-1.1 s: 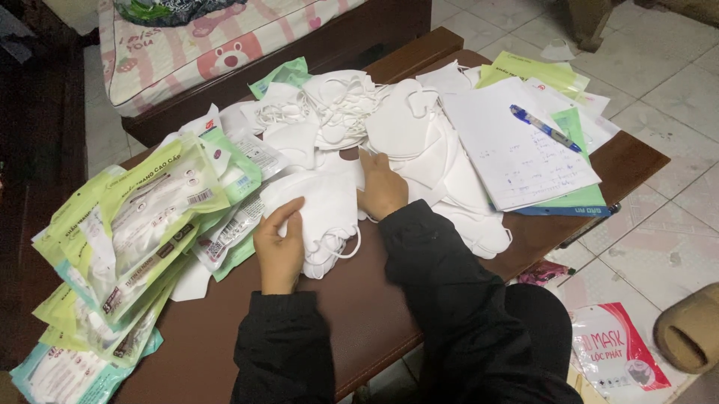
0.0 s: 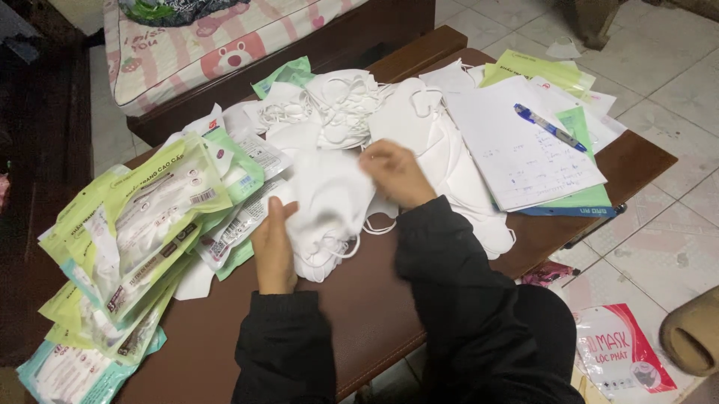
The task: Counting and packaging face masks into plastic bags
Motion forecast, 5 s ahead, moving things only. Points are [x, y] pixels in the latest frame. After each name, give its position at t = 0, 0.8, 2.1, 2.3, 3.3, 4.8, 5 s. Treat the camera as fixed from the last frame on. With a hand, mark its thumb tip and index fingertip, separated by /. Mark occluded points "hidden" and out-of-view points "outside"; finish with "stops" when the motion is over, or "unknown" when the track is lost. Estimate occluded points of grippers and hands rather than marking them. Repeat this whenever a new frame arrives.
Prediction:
stack of white face masks: [318, 233] [311, 231] [340, 220] [343, 218] [333, 228] [327, 229] [321, 221]
white folded face mask: [331, 195] [312, 220] hidden hidden hidden hidden hidden
white folded face mask: [401, 121] [401, 121] [400, 113] [392, 116] [337, 211] [342, 192] [372, 199]
left hand: [273, 200]/[295, 203] [292, 207]/[293, 209] [317, 201]/[315, 200] [322, 209]/[320, 200] [297, 202]/[309, 197] [282, 202]/[298, 197] [282, 200]/[297, 195]
right hand: [361, 160]/[359, 155] [370, 170]/[371, 163] [402, 138]/[404, 131] [422, 120]/[420, 111] [348, 163]/[349, 161] [368, 145]/[366, 140] [379, 142]/[380, 142]

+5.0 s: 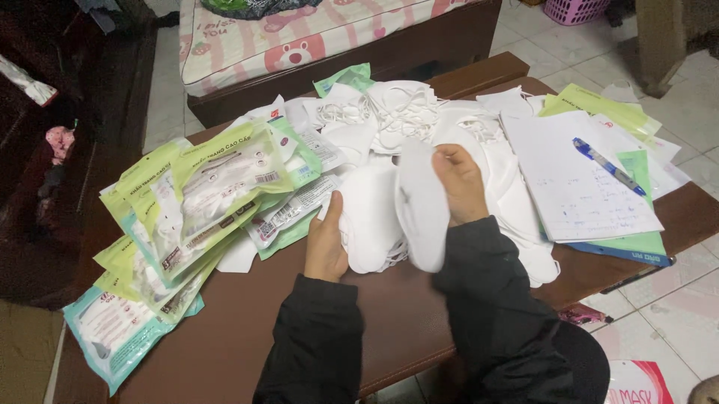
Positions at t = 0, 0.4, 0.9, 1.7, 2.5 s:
stack of white face masks: [370, 219] [373, 227] [380, 224] [333, 210] [355, 217]
white folded face mask: [421, 206] [378, 219] [382, 216] hidden hidden
white folded face mask: hidden hidden hidden [388, 196] [422, 156]
left hand: [339, 192]/[350, 191] [339, 190]/[365, 191] [365, 213]/[371, 201] [322, 204]/[320, 188] [343, 208]/[341, 196]
right hand: [437, 154]/[437, 154] [384, 178]/[392, 177] [404, 164]/[403, 162] [385, 210]/[398, 179] [463, 144]/[461, 141]

